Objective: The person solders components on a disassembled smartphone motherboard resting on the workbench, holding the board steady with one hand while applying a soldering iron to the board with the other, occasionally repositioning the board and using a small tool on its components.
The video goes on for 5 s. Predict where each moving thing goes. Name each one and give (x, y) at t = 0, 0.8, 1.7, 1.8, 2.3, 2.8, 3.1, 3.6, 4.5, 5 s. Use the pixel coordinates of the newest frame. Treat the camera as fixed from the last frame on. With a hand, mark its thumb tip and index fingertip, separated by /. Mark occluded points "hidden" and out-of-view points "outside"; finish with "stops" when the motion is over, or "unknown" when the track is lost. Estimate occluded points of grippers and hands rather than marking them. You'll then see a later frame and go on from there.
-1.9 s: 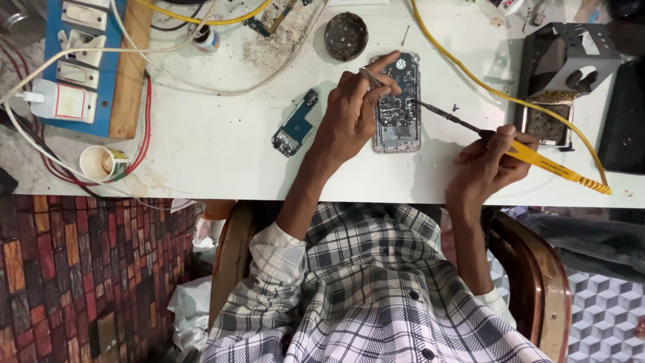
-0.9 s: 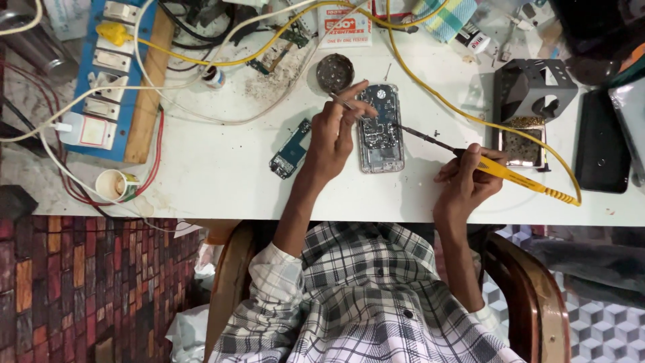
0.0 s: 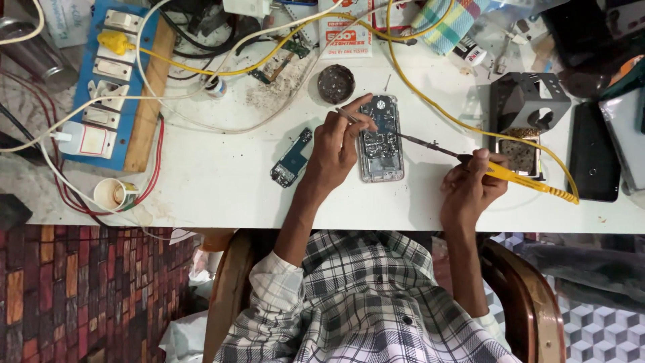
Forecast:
left hand: (358, 123)/(366, 115) (357, 123)/(364, 116) (355, 123)/(366, 99) (355, 123)/(364, 112) (358, 122)/(366, 108) (358, 121)/(364, 109) (357, 123)/(370, 98) (364, 123)/(362, 104) (360, 116)/(359, 89) (360, 119)/(364, 97)

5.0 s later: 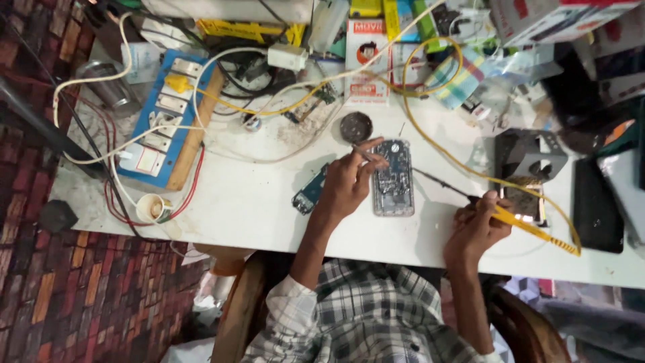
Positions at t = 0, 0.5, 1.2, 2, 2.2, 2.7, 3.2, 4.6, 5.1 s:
yellow soldering iron: (498, 212) (497, 213) (514, 216) (504, 219) (503, 218) (504, 217) (507, 217) (503, 217) (502, 214)
left hand: (375, 159)/(380, 140) (376, 159)/(383, 139) (375, 159)/(377, 130) (379, 163)/(379, 133) (381, 163)/(381, 134) (381, 162)/(380, 130) (379, 160)/(379, 128) (377, 160)/(373, 126) (377, 159)/(373, 125)
right hand: (494, 193)/(487, 205) (493, 194)/(485, 207) (514, 197)/(498, 209) (498, 199)/(489, 216) (497, 200)/(488, 216) (496, 198)/(489, 214) (500, 200)/(493, 213) (497, 197)/(491, 210) (496, 196)/(486, 210)

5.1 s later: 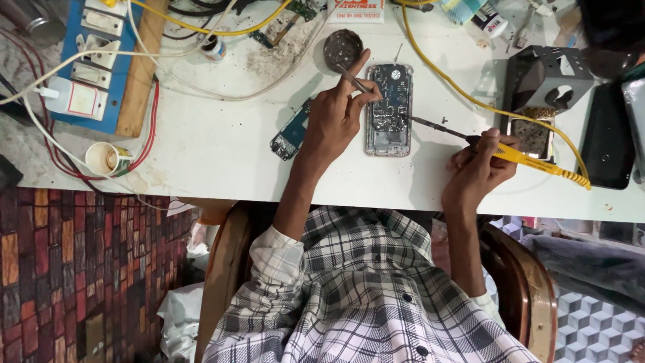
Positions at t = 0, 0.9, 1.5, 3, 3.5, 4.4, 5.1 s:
left hand: (369, 93)/(364, 51) (373, 88)/(376, 61) (371, 90)/(373, 57) (370, 89)/(373, 62) (369, 92)/(374, 64) (372, 93)/(376, 62) (374, 89)/(374, 57)

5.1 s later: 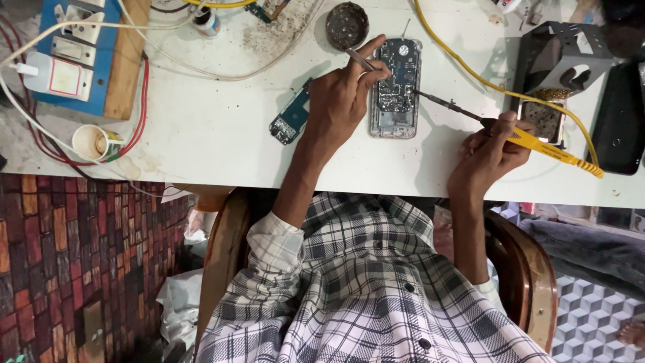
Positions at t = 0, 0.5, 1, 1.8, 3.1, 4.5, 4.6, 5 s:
left hand: (376, 70)/(378, 36) (375, 70)/(377, 36) (373, 67)/(374, 35) (372, 72)/(378, 41) (367, 65)/(373, 36) (366, 70)/(373, 40) (367, 67)/(374, 39) (362, 69)/(368, 40)

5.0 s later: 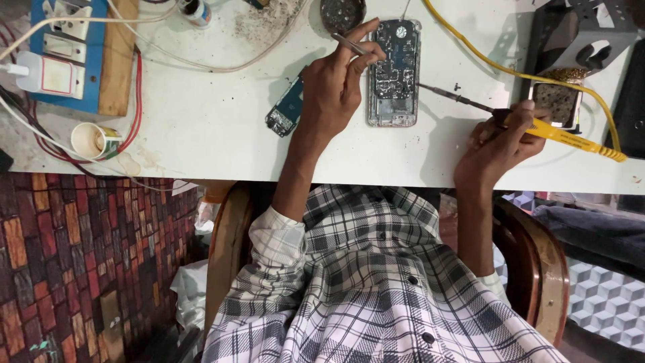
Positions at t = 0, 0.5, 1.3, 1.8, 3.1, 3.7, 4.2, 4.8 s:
yellow soldering iron: (531, 126) (525, 124) (517, 124) (518, 127) (521, 126) (520, 123) (515, 119) (513, 118)
left hand: (363, 53)/(369, 22) (364, 52)/(371, 23) (367, 56)/(374, 29) (368, 59)/(374, 32) (364, 58)/(371, 38) (372, 59)/(380, 39) (354, 48)/(357, 7) (360, 54)/(359, 19)
right hand: (531, 105)/(518, 123) (521, 102)/(506, 118) (513, 104)/(499, 122) (514, 104)/(501, 121) (519, 104)/(503, 121) (515, 100)/(501, 121) (512, 100)/(501, 115) (508, 98)/(498, 113)

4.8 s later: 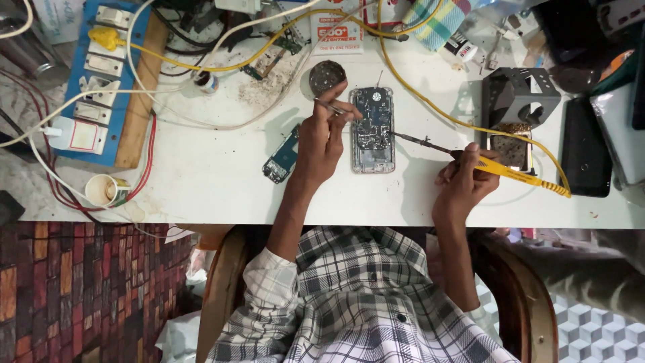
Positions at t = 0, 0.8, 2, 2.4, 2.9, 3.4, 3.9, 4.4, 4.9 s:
left hand: (345, 112)/(343, 85) (346, 113)/(345, 87) (347, 115)/(346, 86) (350, 117)/(348, 87) (349, 116)/(347, 89) (342, 113)/(343, 86) (348, 117)/(347, 96) stops
right hand: (475, 146)/(469, 159) (477, 148)/(470, 161) (482, 151)/(474, 162) (481, 152)/(470, 160) (477, 153)/(472, 160) (473, 150)/(470, 157) (479, 154)/(471, 168) (491, 157)/(482, 167) (493, 154)/(480, 162)

